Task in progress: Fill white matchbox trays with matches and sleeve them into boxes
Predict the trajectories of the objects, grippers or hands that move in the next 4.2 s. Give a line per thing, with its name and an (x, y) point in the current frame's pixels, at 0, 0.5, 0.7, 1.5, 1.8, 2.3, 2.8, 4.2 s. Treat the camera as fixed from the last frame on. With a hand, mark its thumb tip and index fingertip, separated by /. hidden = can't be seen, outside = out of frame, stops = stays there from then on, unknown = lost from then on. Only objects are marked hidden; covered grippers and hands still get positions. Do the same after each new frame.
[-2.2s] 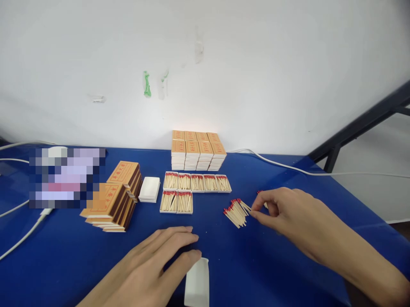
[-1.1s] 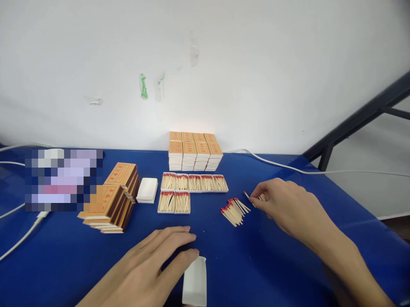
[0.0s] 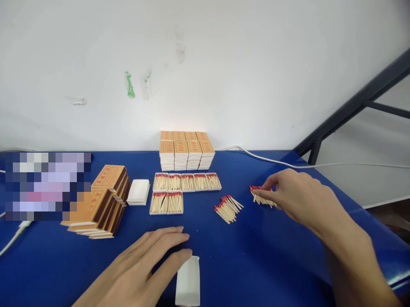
white matchbox tray: (188, 281) (188, 281) (188, 281) (188, 281) (188, 281) (188, 281) (188, 281) (182, 265)
right hand: (256, 189)/(265, 195) (255, 190)/(259, 194) (255, 191)/(258, 195) (233, 198)/(239, 205) (240, 182)/(248, 192) (266, 172)/(273, 180) (222, 205)/(241, 202) (219, 218)/(226, 225)

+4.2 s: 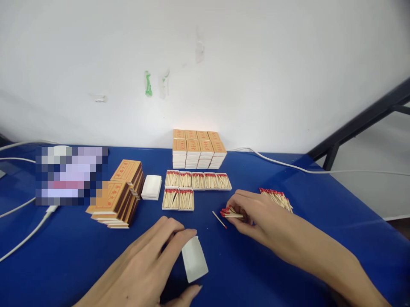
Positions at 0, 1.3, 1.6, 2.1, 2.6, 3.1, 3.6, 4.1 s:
white matchbox tray: (194, 259) (190, 260) (191, 258) (193, 247) (189, 247) (187, 245) stops
bunch of red-tipped matches: (233, 214) (190, 260) (191, 259) (193, 248) (190, 247) (188, 245) stops
single red-tipped match: (219, 219) (219, 219) (219, 219) (219, 219) (219, 219) (219, 219) (213, 217) (212, 238)
left hand: (183, 273)/(199, 237) (186, 264)/(184, 261) (186, 271)/(189, 246) (191, 253)/(185, 259) (185, 260)/(188, 241) (183, 252)/(188, 234) (183, 249)/(191, 240) (184, 250)/(190, 242)
right hand: (230, 217)/(236, 225) (198, 268)/(194, 271) (200, 269)/(198, 267) (205, 258)/(204, 250) (197, 254)/(199, 244) (218, 214)/(222, 213) (219, 215)/(220, 221) (211, 239)/(212, 240)

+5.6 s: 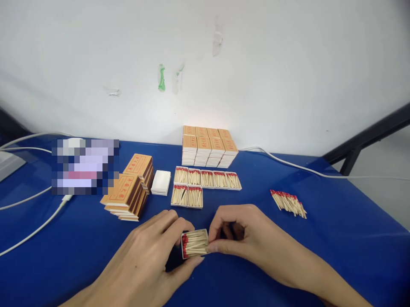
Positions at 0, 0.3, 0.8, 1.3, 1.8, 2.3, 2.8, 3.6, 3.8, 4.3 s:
white matchbox tray: (195, 244) (200, 246) (207, 243) (213, 217) (221, 208) (211, 191) (208, 190) (209, 194) stops
bunch of red-tipped matches: (195, 244) (200, 246) (207, 243) (213, 217) (221, 208) (211, 190) stops
left hand: (191, 249)/(194, 243) (193, 252)/(204, 238) (185, 241)/(204, 218) (184, 233)/(194, 225) (182, 228)/(189, 226) (185, 232)/(194, 217) (203, 219)/(195, 182) (210, 207)/(197, 171) (183, 199)/(181, 172) (170, 214)/(184, 185)
right hand: (204, 245)/(212, 245) (203, 242)/(210, 243) (210, 270)/(203, 228) (217, 229)/(214, 208) (226, 219)/(223, 200) (224, 202)/(216, 184) (222, 198)/(216, 181) (223, 202)/(209, 175) (227, 200)/(212, 173) (238, 188)/(225, 165)

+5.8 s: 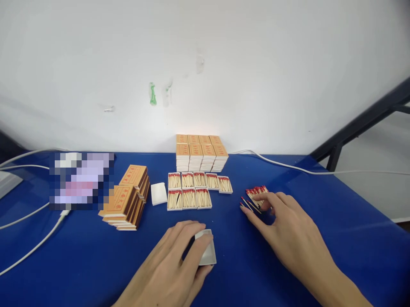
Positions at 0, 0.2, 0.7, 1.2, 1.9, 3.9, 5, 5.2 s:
few red-tipped matches: (249, 206) (246, 204) (249, 199) (258, 201) (200, 234) (209, 233) (200, 194) (201, 197)
left hand: (202, 256)/(214, 239) (201, 255)/(213, 238) (202, 256)/(214, 240) (202, 258)/(213, 239) (200, 235)/(208, 217) (180, 268)/(204, 240) (180, 233)/(189, 220) (180, 235)/(190, 224)
right hand: (247, 205)/(255, 205) (251, 204)/(254, 209) (252, 199)/(256, 205) (260, 198)/(262, 205) (197, 240)/(202, 246) (212, 231)/(205, 241) (212, 202)/(200, 197) (208, 204)/(200, 200)

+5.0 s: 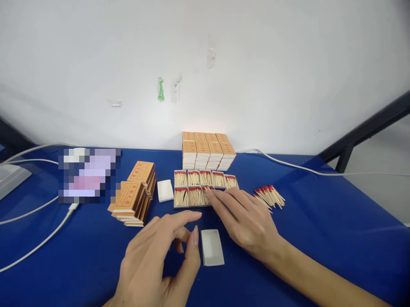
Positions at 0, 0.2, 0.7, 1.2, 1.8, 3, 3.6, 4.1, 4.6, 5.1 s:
small group of red-tipped matches: hidden hidden hidden hidden hidden hidden hidden (259, 208) (250, 210) (248, 208)
left hand: (190, 231)/(200, 218) (189, 233)/(201, 222) (199, 237)/(205, 222) (207, 253)/(210, 230) (210, 250)/(211, 223) (213, 259)/(212, 225) (209, 258)/(212, 229) (211, 259)/(214, 225) stops
right hand: (221, 200)/(208, 194) (216, 202)/(207, 198) (221, 195)/(212, 191) (214, 198)/(210, 190) (209, 194)/(211, 197) (213, 189)/(208, 190) (257, 187)/(260, 194) (258, 195)/(263, 204) (253, 203)/(256, 212) (250, 200)/(262, 180)

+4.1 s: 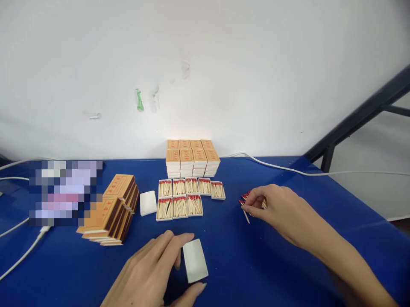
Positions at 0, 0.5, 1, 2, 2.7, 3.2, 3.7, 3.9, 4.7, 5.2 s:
pile of red-tipped matches: (252, 202) (252, 202) (251, 201) (244, 206) stops
small group of red-tipped matches: (246, 215) (237, 218) (235, 216) (227, 227) stops
right hand: (244, 202)/(249, 211) (238, 211)/(242, 220) (236, 208)/(248, 185) (235, 225)/(235, 227) (240, 218)/(239, 223) (242, 215)/(241, 218) (243, 211)/(243, 212) (239, 215)/(242, 221) (234, 216)/(241, 223) (239, 219)/(241, 225)

